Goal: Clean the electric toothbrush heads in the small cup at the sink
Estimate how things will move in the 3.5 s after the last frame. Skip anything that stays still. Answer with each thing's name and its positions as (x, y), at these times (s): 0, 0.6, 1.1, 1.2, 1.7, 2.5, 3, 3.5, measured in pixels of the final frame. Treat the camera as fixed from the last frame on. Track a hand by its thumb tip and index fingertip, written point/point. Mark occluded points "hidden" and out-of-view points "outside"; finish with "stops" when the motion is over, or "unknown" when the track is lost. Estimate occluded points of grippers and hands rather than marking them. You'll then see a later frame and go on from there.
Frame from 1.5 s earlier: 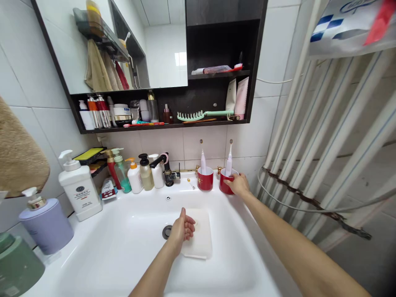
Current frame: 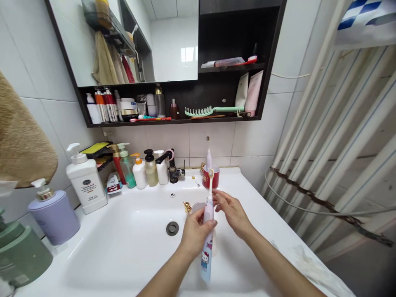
Hello Kitty electric toothbrush handle: (207, 239) (216, 241) (215, 238) (215, 243) (214, 244) (213, 244) (212, 240) (203, 232)
white toothbrush head: (211, 181) (228, 186) (229, 186) (228, 187) (229, 188) (230, 189) (231, 189) (211, 182)
left hand: (217, 221)/(215, 210) (212, 215)/(224, 234) (215, 218)/(221, 234) (212, 217)/(223, 236) (214, 218)/(223, 237) (213, 218)/(221, 237) (215, 220)/(219, 237) (201, 207)/(210, 225)
right hand: (216, 197)/(209, 195) (225, 194)/(221, 197) (225, 194)/(221, 198) (225, 194)/(221, 198) (226, 195)/(223, 199) (226, 195)/(223, 199) (226, 194)/(223, 198) (210, 188)/(209, 188)

